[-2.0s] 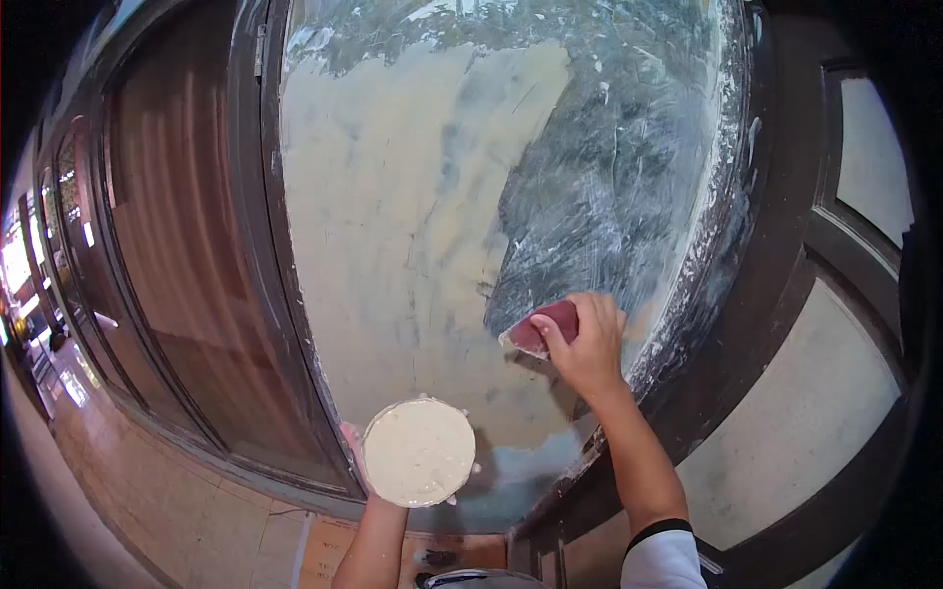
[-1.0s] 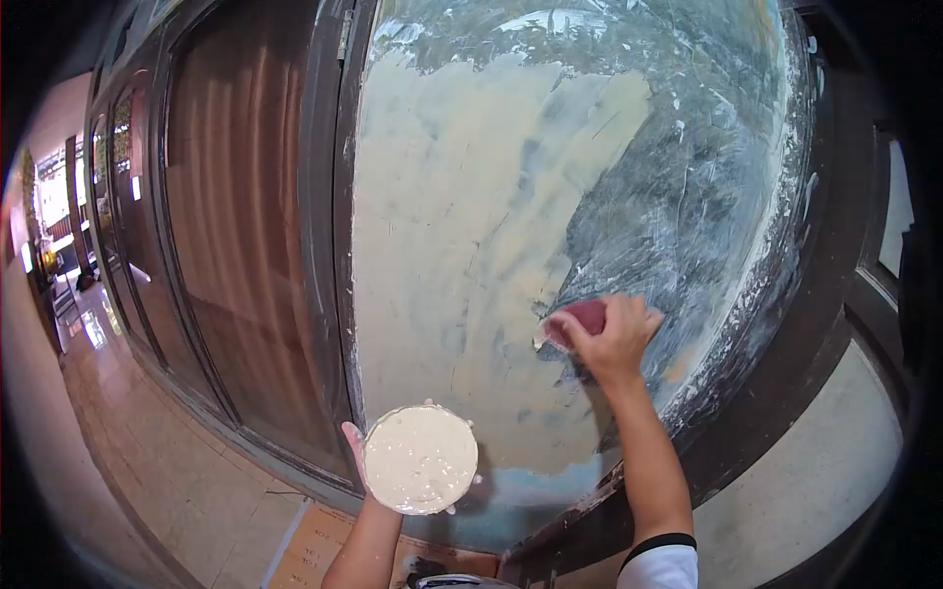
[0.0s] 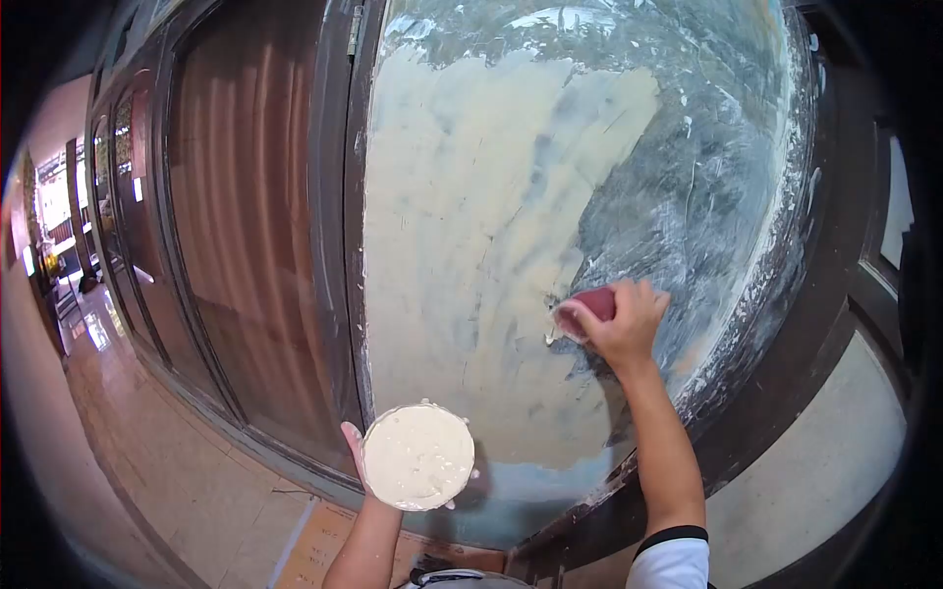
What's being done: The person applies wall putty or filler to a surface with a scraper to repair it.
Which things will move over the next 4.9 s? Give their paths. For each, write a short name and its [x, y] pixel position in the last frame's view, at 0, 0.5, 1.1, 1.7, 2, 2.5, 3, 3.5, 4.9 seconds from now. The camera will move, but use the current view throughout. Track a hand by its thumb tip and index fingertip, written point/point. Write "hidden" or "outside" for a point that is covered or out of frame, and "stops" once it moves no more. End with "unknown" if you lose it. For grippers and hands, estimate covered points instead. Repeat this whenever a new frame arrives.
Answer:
round container of cream putty: [417, 456] [419, 465] [420, 469] [416, 470] [411, 471] [409, 471] [411, 470] [413, 468] [398, 464]
red plastic scraper: [585, 311] [578, 326] [593, 315] [594, 313] [593, 309] [577, 330] [616, 287] [576, 331] [578, 326]
left hand: [342, 419]/[426, 397] [342, 427]/[427, 405] [345, 432]/[425, 410] [341, 434]/[423, 414] [337, 436]/[417, 415] [335, 438]/[415, 418] [338, 439]/[417, 417] [342, 437]/[416, 412] [325, 435]/[400, 411]
right hand: [567, 309]/[603, 295] [563, 319]/[599, 304] [576, 311]/[614, 299] [577, 306]/[615, 301] [573, 310]/[611, 301] [559, 333]/[598, 323] [601, 273]/[640, 275] [560, 335]/[594, 320] [575, 307]/[609, 302]

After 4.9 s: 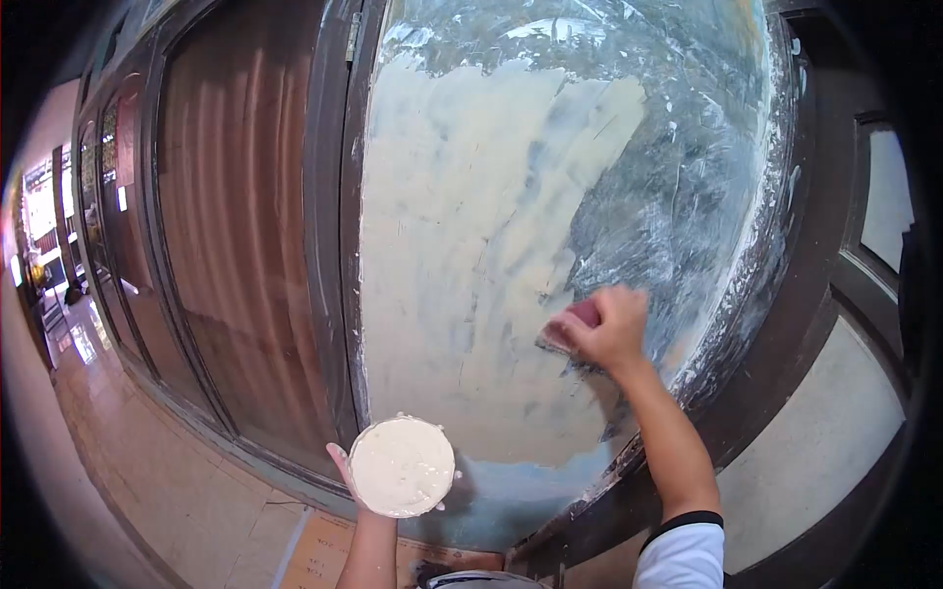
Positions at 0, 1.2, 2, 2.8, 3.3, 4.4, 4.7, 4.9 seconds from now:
round container of cream putty: [401, 467] [395, 465] [391, 465] [397, 470] [388, 474] [416, 487] [464, 466] [451, 473]
red plastic scraper: [572, 324] [561, 328] hidden [562, 354] [592, 316] [643, 294] [519, 431] [507, 444]
left hand: [326, 441]/[401, 413] [325, 440]/[395, 411] [318, 440]/[388, 412] [322, 444]/[395, 417] [314, 450]/[386, 421] [335, 453]/[411, 425] [397, 424]/[486, 418] [391, 432]/[468, 429]
right hand: [568, 306]/[601, 300] [554, 312]/[586, 306] [542, 347]/[570, 337] [560, 335]/[586, 329] [580, 304]/[609, 309] [666, 261]/[667, 269] [504, 397]/[504, 409] [490, 412]/[493, 422]

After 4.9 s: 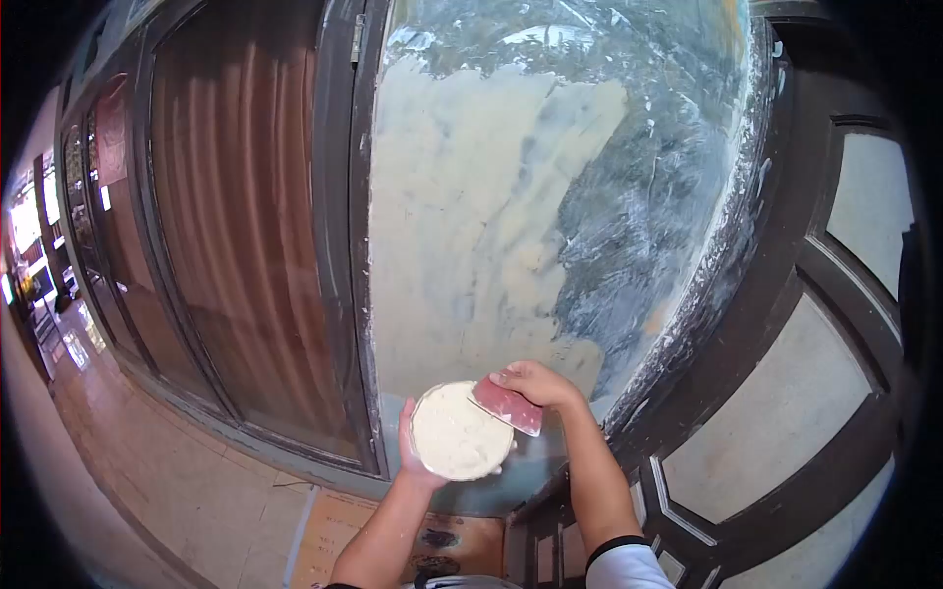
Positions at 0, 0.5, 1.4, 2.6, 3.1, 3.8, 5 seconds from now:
round container of cream putty: [461, 430] [396, 432] [415, 418] [441, 428] [443, 445] [442, 488] [404, 480]
red plastic scraper: [507, 403] [492, 414] [494, 424] [487, 452] [532, 444] [573, 444] [573, 417]
left hand: [407, 397]/[474, 390] [327, 404]/[404, 388] [351, 375]/[430, 373] [387, 385]/[451, 391] [384, 411]/[460, 405] [383, 478]/[435, 448] [344, 473]/[396, 444]
right hand: [490, 375]/[493, 385] [509, 394]/[508, 399] [530, 448]/[502, 431] [518, 473]/[497, 460] [551, 463]/[544, 447] [587, 448]/[583, 441] [585, 419]/[580, 414]

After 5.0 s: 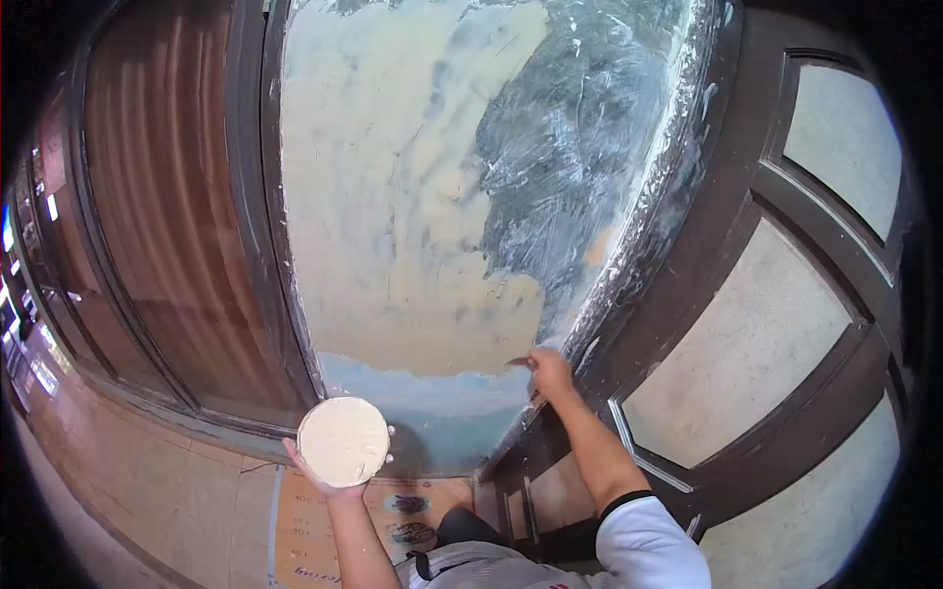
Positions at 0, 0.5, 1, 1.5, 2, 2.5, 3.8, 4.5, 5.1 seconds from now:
round container of cream putty: [343, 442] [318, 440] [328, 442] [331, 443] [332, 449] [326, 454] [391, 456] [407, 457] [406, 455]
red plastic scraper: [520, 362] [535, 355] [532, 360] [529, 373] [525, 370] [534, 337] [475, 395] [470, 414] [465, 411]
left hand: [282, 441]/[330, 403] [261, 441]/[311, 402] [266, 443]/[313, 403] [269, 441]/[319, 404] [271, 448]/[316, 407] [265, 459]/[305, 416] [305, 441]/[387, 404] [321, 443]/[392, 408] [319, 441]/[383, 407]
right hand: [533, 364]/[528, 358] [546, 360]/[539, 354] [545, 362]/[542, 355] [544, 375]/[540, 367] [546, 371]/[539, 362] [558, 339]/[550, 330] [513, 431]/[489, 424] [507, 447]/[481, 442] [503, 431]/[479, 427]

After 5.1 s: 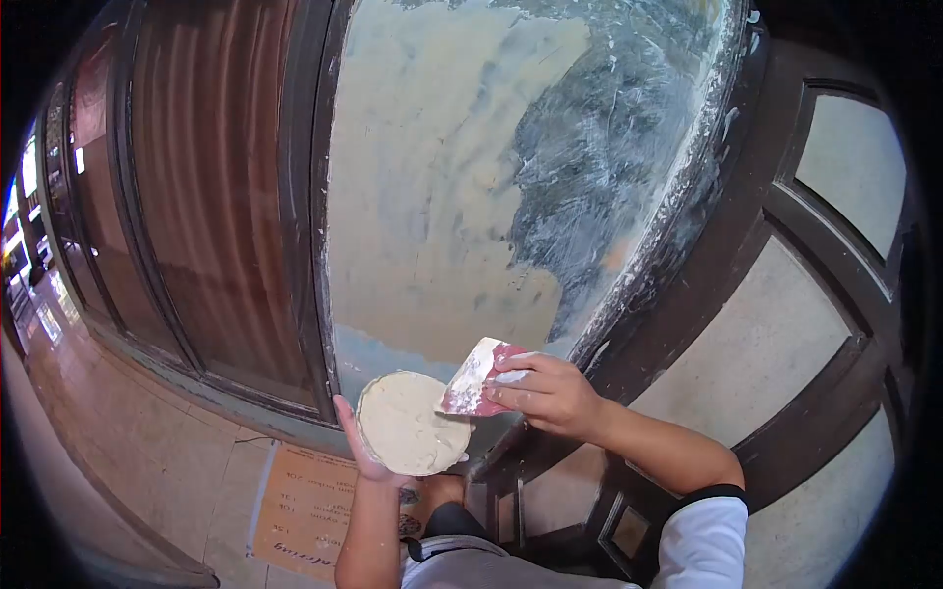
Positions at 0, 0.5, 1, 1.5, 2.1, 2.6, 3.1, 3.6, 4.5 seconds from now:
round container of cream putty: [414, 424] [383, 416] [375, 414] [381, 410] [376, 414] [384, 411] [377, 412] [376, 411] [383, 414]
red plastic scraper: [480, 378] [531, 334] [530, 337] [520, 352] [527, 333] [528, 333] [525, 330] [527, 354] [514, 370]
left hand: [330, 399]/[399, 374] [302, 399]/[366, 363] [296, 398]/[373, 364] [306, 392]/[380, 363] stops
right hand: [514, 404]/[492, 394] [555, 341]/[548, 334] [542, 336]/[541, 331] [534, 350]/[531, 345] [540, 338]/[537, 329] [539, 336]/[537, 329] [537, 333]/[536, 327] [532, 360]/[532, 354] [525, 371]/[522, 364]

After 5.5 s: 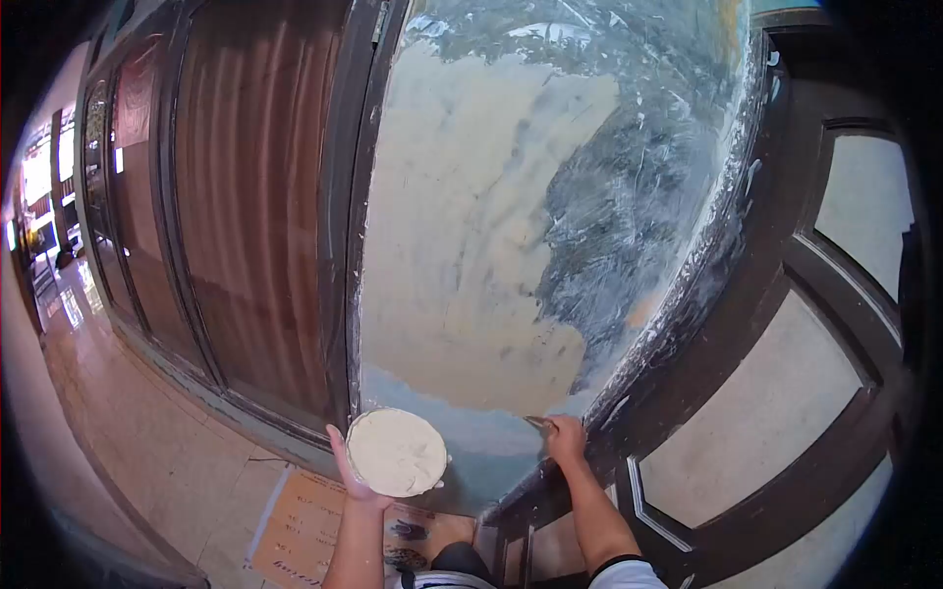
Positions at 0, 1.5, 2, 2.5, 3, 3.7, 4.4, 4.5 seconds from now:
round container of cream putty: [396, 452] [386, 443] [382, 442] [378, 441] [381, 438] [373, 446] stops
red plastic scraper: [539, 424] [539, 420] [537, 411] [550, 402] [566, 387] [548, 409] [576, 361] [565, 380]
left hand: [322, 426]/[400, 409] [317, 421]/[378, 403] [310, 420]/[387, 402] [307, 421]/[378, 400] [313, 418]/[382, 400] [303, 429]/[369, 403] [312, 424]/[376, 403] [312, 426]/[377, 404]
right hand: [550, 423]/[550, 418] [555, 424]/[550, 418] [552, 415]/[551, 408] [566, 405]/[562, 400] [579, 394]/[578, 388] [557, 413]/[556, 406] [591, 367]/[589, 359] [583, 383]/[581, 375]

